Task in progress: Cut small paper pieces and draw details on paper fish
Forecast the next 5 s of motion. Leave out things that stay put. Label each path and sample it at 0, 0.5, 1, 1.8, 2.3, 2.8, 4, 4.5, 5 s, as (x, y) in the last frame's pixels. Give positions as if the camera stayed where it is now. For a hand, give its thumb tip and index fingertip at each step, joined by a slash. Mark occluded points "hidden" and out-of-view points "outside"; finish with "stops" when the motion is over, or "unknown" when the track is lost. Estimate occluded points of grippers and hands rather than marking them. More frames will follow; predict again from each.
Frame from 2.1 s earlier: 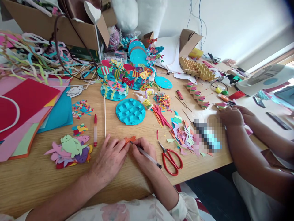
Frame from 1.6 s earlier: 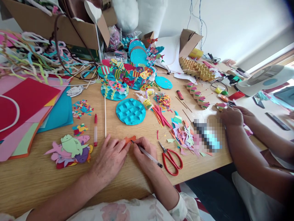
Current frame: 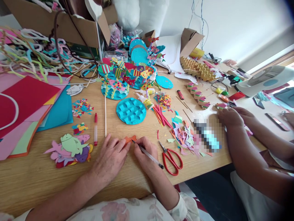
orange paper fish: (129, 139) (129, 140) (126, 142) (126, 140) (124, 147) (49, 112) (46, 114) stops
clear pen with black tip: (148, 154) (154, 155) (146, 145) (147, 147) (149, 157) (146, 162) stops
left hand: (123, 151)/(131, 144) (123, 151)/(130, 145) (113, 147)/(118, 142) (117, 141)/(123, 132) (117, 146)/(123, 145) (41, 114)/(41, 110) (68, 134)/(76, 130) (60, 143)/(69, 139) (60, 143)/(53, 146)
right hand: (137, 145)/(136, 147) (143, 140)/(139, 139) (138, 139)/(138, 130) (139, 137)/(138, 132) (136, 141)/(136, 139) (138, 146)/(136, 145) (138, 147)/(135, 146) stops

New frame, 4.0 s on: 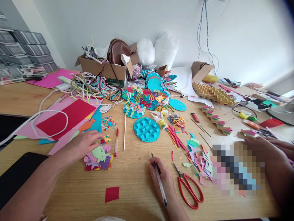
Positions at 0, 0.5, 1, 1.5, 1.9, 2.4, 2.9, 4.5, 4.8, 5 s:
clear pen with black tip: (159, 179) (159, 179) (159, 179) (161, 169) (168, 157) (165, 151) stops
light green paper fish: (99, 153) (99, 153) (99, 154) (125, 152) (132, 155) (134, 157) (135, 161) stops
left hand: (99, 143)/(103, 141) (91, 150)/(96, 147) (92, 149)/(88, 151) (119, 151)/(119, 154) (126, 155)/(131, 157) (126, 162)/(135, 161) (123, 164)/(132, 165) (93, 160)/(105, 150) unknown
right hand: (153, 165)/(150, 163) (152, 165)/(149, 163) (153, 165)/(149, 164) (160, 160)/(156, 153) (165, 151)/(161, 145) (164, 152)/(160, 148) (167, 154)/(163, 148) (165, 159)/(161, 155) (161, 163)/(156, 158) (160, 163)/(156, 159)

